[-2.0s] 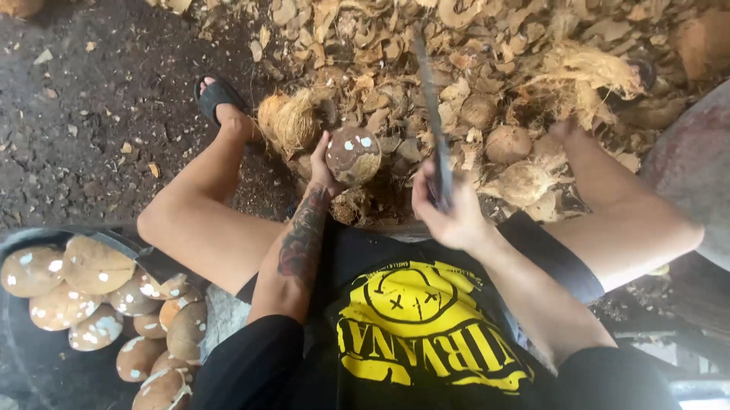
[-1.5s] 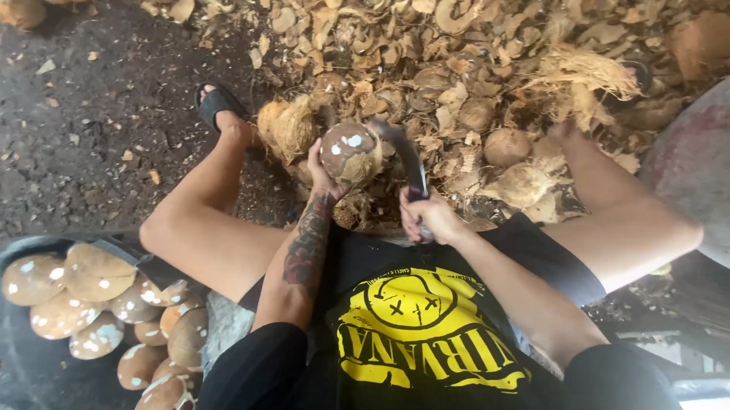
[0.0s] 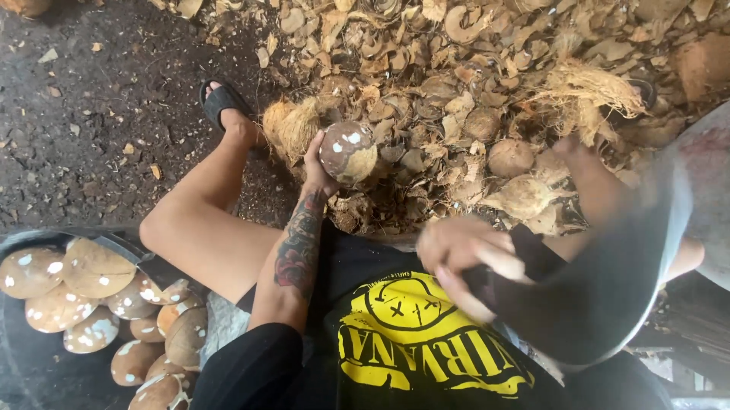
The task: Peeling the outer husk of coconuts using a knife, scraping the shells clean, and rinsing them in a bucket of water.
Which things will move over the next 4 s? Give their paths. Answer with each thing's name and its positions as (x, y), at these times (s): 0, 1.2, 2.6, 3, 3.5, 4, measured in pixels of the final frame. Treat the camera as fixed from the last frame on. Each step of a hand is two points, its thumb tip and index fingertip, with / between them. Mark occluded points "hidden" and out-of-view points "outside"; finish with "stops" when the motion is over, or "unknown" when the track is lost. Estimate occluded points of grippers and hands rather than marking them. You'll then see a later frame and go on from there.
curved machete knife: (605, 290) (500, 192) (403, 197) (498, 190) (424, 150) (398, 180)
left hand: (320, 130)/(345, 128) (321, 135)/(338, 138) (316, 137)/(342, 139) (319, 144)/(342, 147) (314, 139)/(341, 137) (323, 138)/(345, 139)
right hand: (430, 264)/(437, 272) (415, 202)/(412, 200) (409, 226)/(409, 227) (421, 223)/(422, 229) (417, 206)/(414, 205) (414, 225)/(417, 227)

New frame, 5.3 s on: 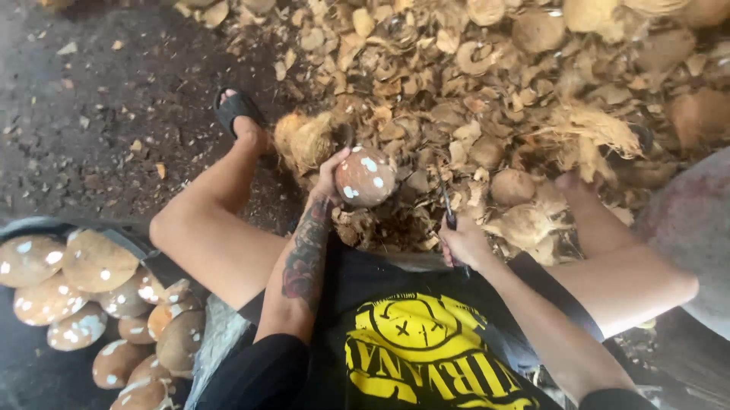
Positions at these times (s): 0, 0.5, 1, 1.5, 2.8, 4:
brown coconut with white patches: (365, 177) (364, 175) (364, 172) (367, 172) (234, 175) outside
curved machete knife: (447, 207) (430, 204) (404, 191) (392, 198) (362, 184) (249, 402)
left hand: (344, 146)/(360, 148) (347, 149)/(362, 149) (344, 144)/(362, 147) (352, 147)/(367, 147) (162, 221)/(201, 153) outside
right hand: (439, 236)/(439, 240) (427, 230)/(426, 234) (422, 237)/(421, 225) (429, 245)/(428, 232) (383, 256)/(386, 252) (280, 373)/(282, 371)

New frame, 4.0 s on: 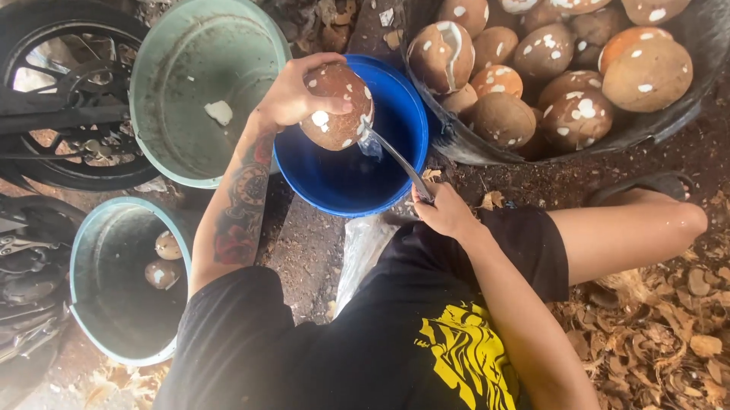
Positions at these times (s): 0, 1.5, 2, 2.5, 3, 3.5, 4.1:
brown coconut with white patches: (336, 107) (348, 101) (354, 103) (359, 96) (359, 102) (564, 77) (663, 379)
curved machete knife: (401, 163) (408, 165) (413, 164) (415, 168) (413, 168) (644, 239) outside
left hand: (350, 106)/(347, 63) (372, 124)/(358, 45) (381, 133)/(369, 43) (389, 142)/(384, 47) (383, 144)/(379, 53) (583, 58)/outside (724, 360)/(700, 396)
right hand: (418, 200)/(426, 208) (424, 206)/(430, 216) (427, 209)/(429, 213) (425, 209)/(428, 214) (422, 202)/(431, 216) (530, 260)/(541, 262) outside

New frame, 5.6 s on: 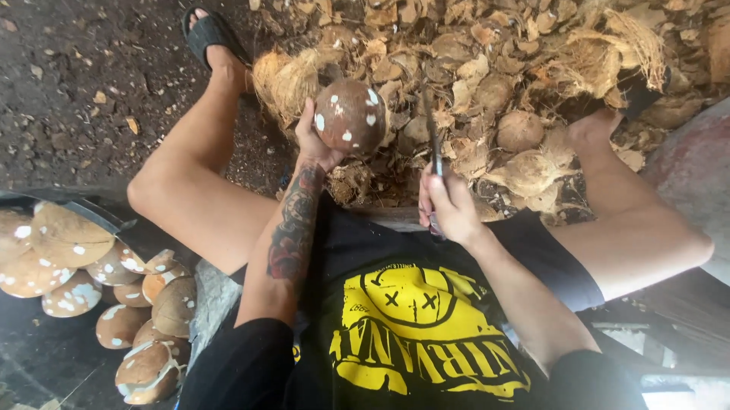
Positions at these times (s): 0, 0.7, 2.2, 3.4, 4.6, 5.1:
brown coconut with white patches: (349, 117) (350, 114) (348, 129) (341, 133) (346, 131) (342, 122)
curved machete knife: (435, 154) (448, 193) (411, 168) (419, 158) (391, 163) (390, 162)
right hand: (437, 177)/(424, 196) (434, 271)/(419, 238) (414, 176)/(411, 205) (422, 173)/(424, 223) (397, 183)/(407, 214) (400, 176)/(394, 216)

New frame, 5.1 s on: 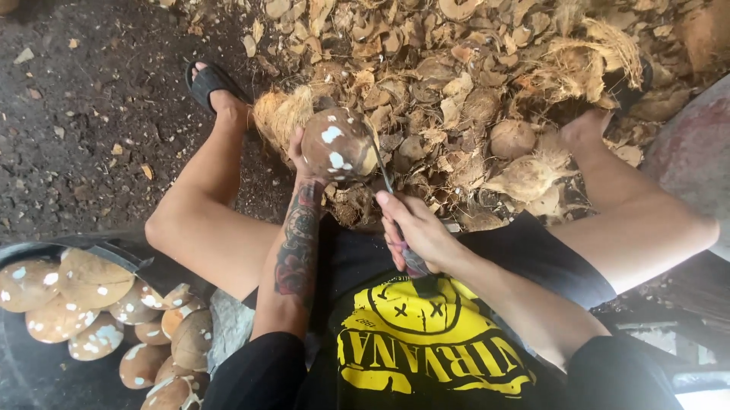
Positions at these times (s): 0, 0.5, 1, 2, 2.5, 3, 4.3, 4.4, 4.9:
brown coconut with white patches: (339, 145) (337, 142) (343, 146) (343, 149) (348, 150) (339, 149) (346, 139) (328, 122) (345, 134)
curved machete knife: (383, 177) (418, 180) (387, 169) (394, 180) (409, 175) (520, 234) (399, 173) (408, 180) (386, 166)
left hand: (298, 122)/(327, 113) (292, 120)/(323, 113) (309, 125)/(341, 127) (310, 131)/(336, 126) (310, 123)/(340, 119) (312, 135)/(349, 132) (306, 115)/(329, 99) (281, 113)/(317, 98) (311, 125)/(334, 116)
right hand: (394, 189)/(392, 227) (412, 176)/(413, 202) (403, 213)/(409, 221) (400, 198)/(408, 230) (406, 188)/(405, 211) (478, 297)/(446, 256) (403, 195)/(407, 231) (414, 200)/(416, 238) (388, 188)/(392, 202)

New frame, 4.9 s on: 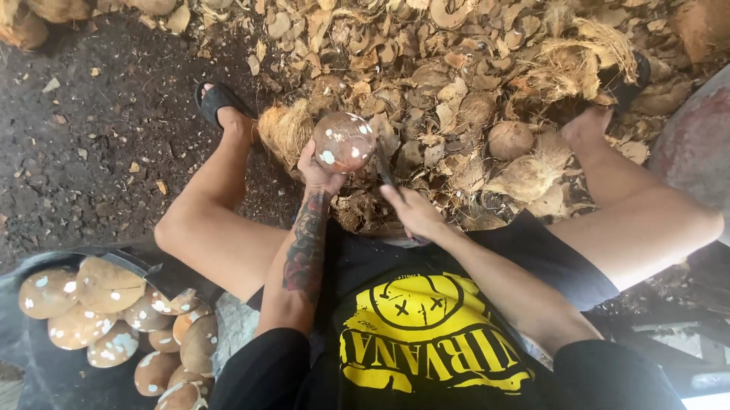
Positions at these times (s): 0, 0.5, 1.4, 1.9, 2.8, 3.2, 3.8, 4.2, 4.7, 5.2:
brown coconut with white patches: (343, 142) (349, 152) (366, 162) (352, 167) (347, 171) (344, 163) (345, 168) (356, 165) (358, 170) (355, 172)
curved machete knife: (383, 171) (391, 194) (393, 179) (410, 158) (408, 171) (405, 178) (405, 184) (388, 172) (389, 174) (402, 172)
left hand: (310, 136)/(332, 126) (317, 138)/(338, 135) (359, 146)/(362, 131) (321, 139)/(355, 129) (324, 145)/(343, 135) (315, 143)/(337, 133) (314, 138)/(339, 132) (336, 144)/(351, 139) (340, 149)/(355, 145) (330, 149)/(348, 141)
right hand: (385, 192)/(392, 206) (395, 237)/(396, 211) (395, 230)/(404, 201) (412, 211)/(414, 197) (413, 190)/(416, 198) (400, 186)/(406, 208) (409, 189)/(414, 216) (397, 196)/(401, 207) (401, 200)/(405, 215) (411, 194)/(412, 212)

